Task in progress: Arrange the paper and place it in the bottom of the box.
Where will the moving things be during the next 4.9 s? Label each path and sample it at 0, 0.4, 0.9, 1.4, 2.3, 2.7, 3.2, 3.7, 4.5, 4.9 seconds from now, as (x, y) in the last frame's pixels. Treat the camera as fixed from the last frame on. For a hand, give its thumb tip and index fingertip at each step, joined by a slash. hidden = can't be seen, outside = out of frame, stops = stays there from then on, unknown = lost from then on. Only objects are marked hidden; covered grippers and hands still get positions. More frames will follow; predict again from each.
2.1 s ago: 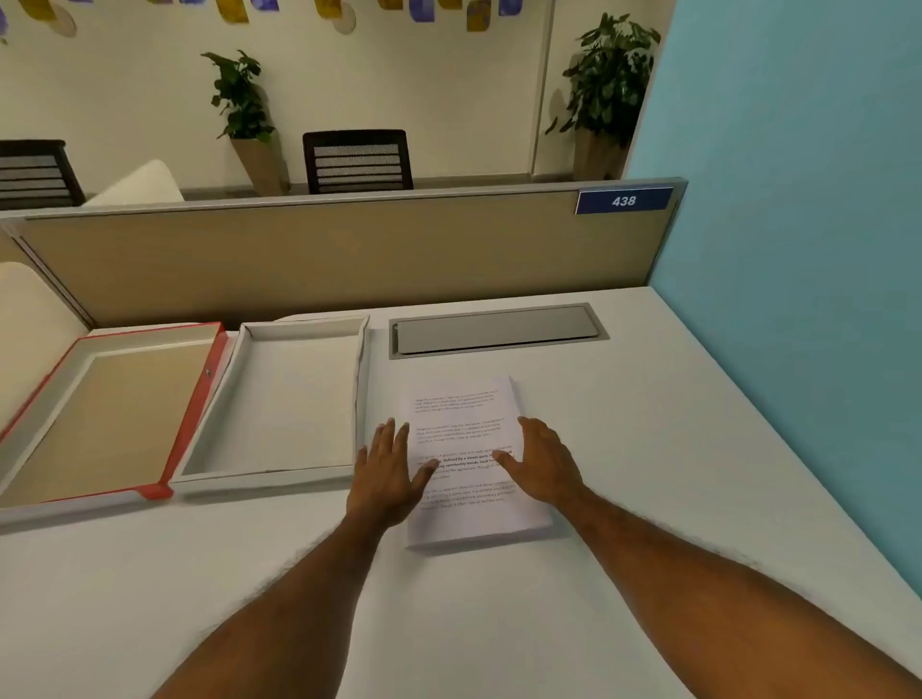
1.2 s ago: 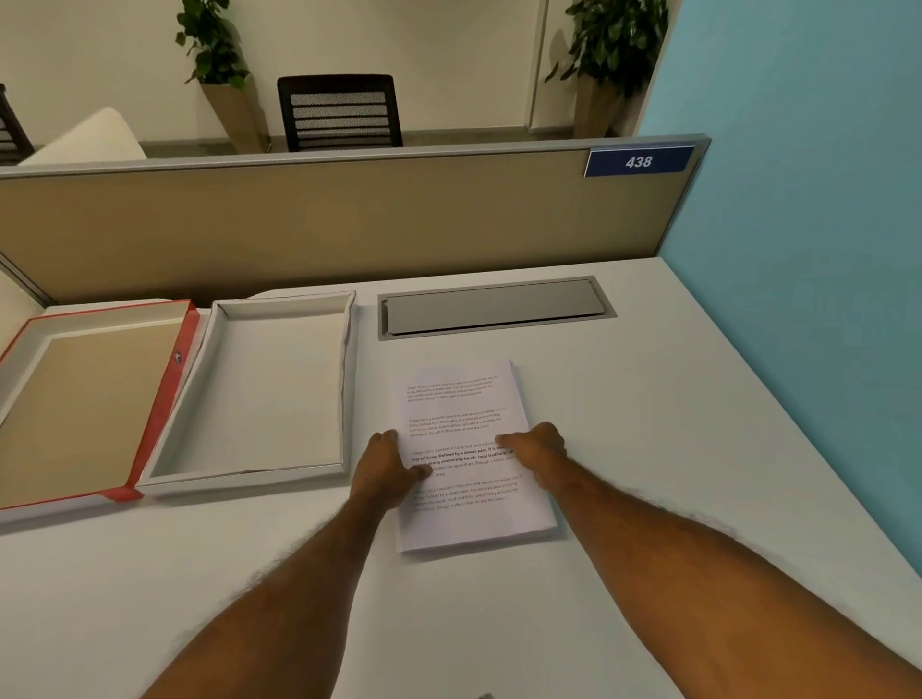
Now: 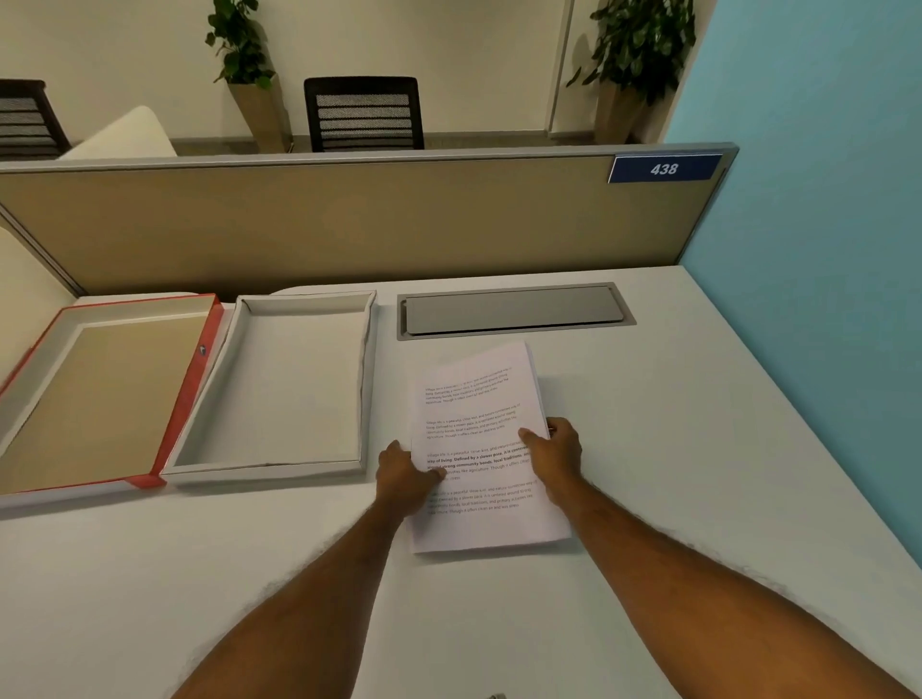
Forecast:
stack of printed paper: (480, 450) (480, 438) (502, 396) (498, 410) (500, 409) (504, 398) (496, 397) (460, 369) (308, 373) (281, 375)
left hand: (447, 468)/(410, 450) (446, 428)/(423, 427) (452, 412)/(428, 393) (415, 319)/(435, 351) (447, 386)/(434, 366) (449, 402)/(434, 380) (441, 453)/(429, 427) (398, 397)/(391, 393) (248, 383)/(242, 388) (229, 380)/(226, 391)
right hand: (524, 432)/(536, 427) (530, 429)/(543, 417) (547, 413)/(566, 394) (588, 312)/(578, 347) (555, 392)/(563, 377) (552, 397)/(570, 382) (540, 440)/(549, 418) (512, 391)/(515, 389) (354, 366)/(363, 377) (320, 365)/(335, 373)

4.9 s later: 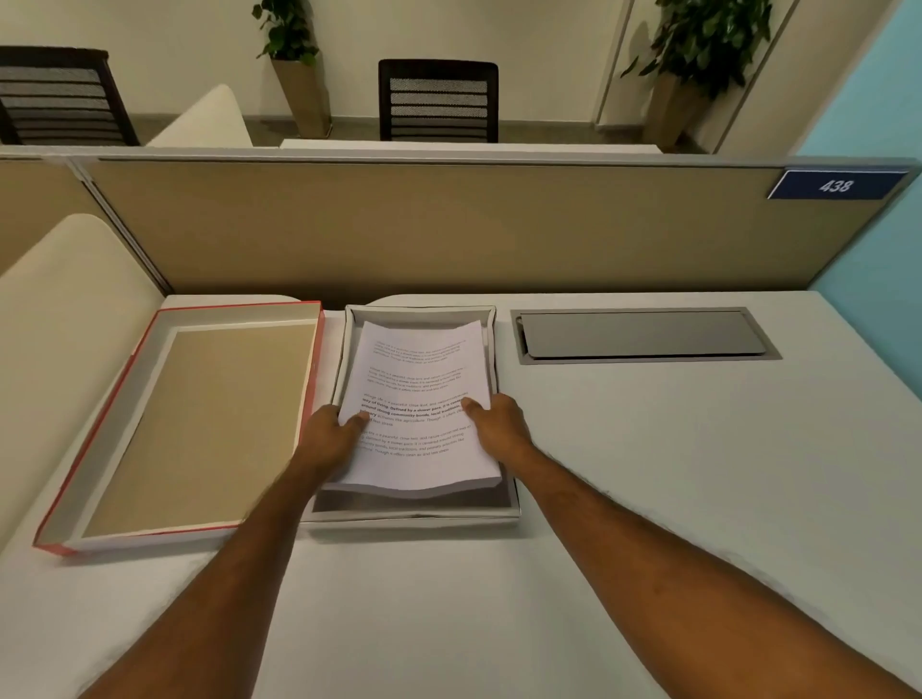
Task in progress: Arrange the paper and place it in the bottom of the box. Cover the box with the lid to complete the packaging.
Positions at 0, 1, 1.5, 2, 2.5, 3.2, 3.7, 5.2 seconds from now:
stack of printed paper: (416, 406) (416, 414) (404, 439) stops
red-edged box lid: (199, 422) (199, 422) (199, 422) (199, 422) (199, 422) (212, 417) (192, 415) (283, 372)
left hand: (363, 411)/(353, 420) (380, 440)/(346, 439) (387, 463)/(366, 426) (289, 558)/(242, 499) (183, 536)/(115, 509) (100, 515)/(36, 537) (95, 500)/(42, 507) (186, 510)/(214, 495)
right hand: (466, 400)/(473, 406) (445, 433)/(464, 402) (427, 462)/(445, 419) (360, 548)/(371, 474) (260, 534)/(289, 465) (239, 516)/(290, 450) (243, 500)/(288, 454) (300, 365)/(320, 346)

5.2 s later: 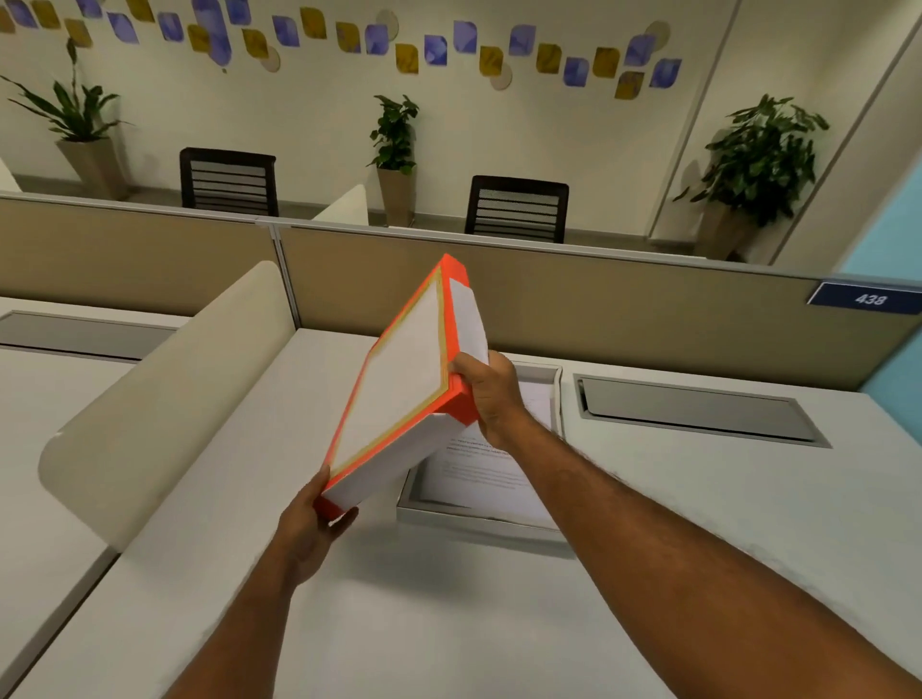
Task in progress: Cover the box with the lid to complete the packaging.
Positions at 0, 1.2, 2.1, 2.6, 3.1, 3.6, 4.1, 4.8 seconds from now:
red-edged box lid: (403, 383) (496, 378) (494, 428) (494, 436) stops
left hand: (324, 472)/(337, 470) (415, 378)/(418, 380) (422, 464)/(415, 448) (420, 483)/(413, 460) (421, 487)/(416, 459) (424, 439)/(402, 425) (468, 396)/(452, 375) (470, 423)/(460, 402)
right hand: (447, 361)/(454, 355) (581, 389)/(571, 383) (560, 467)/(562, 446) (553, 471)/(572, 456) (553, 482)/(573, 463) (559, 453)/(579, 438) (527, 392)/(545, 376) (534, 422)/(546, 403)

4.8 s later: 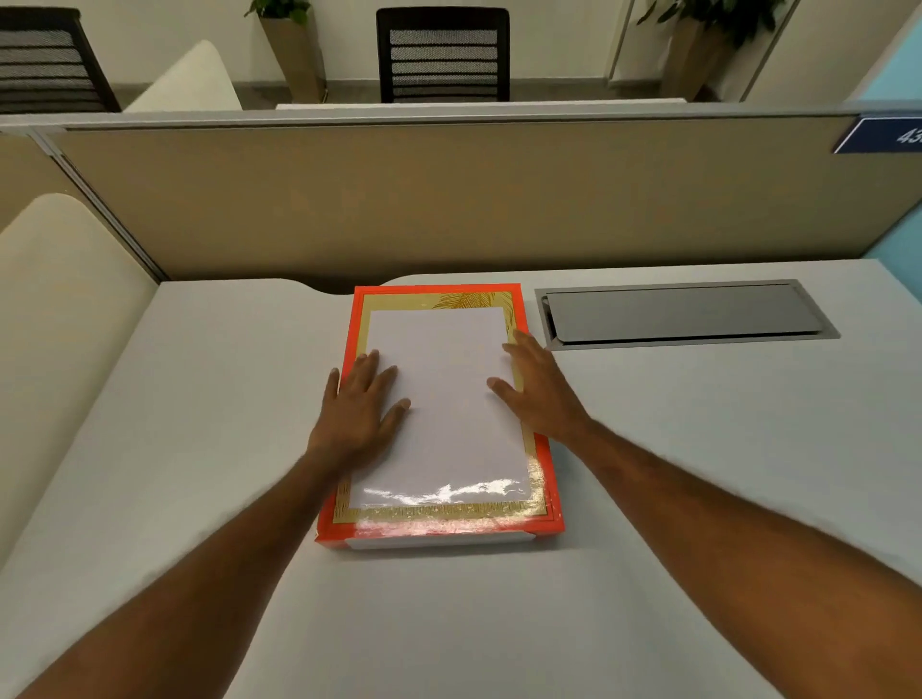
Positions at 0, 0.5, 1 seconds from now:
left hand: (404, 399)/(390, 365) (410, 442)/(394, 398) (414, 442)/(392, 406)
right hand: (490, 380)/(503, 347) (483, 442)/(505, 395) (494, 448)/(517, 397)

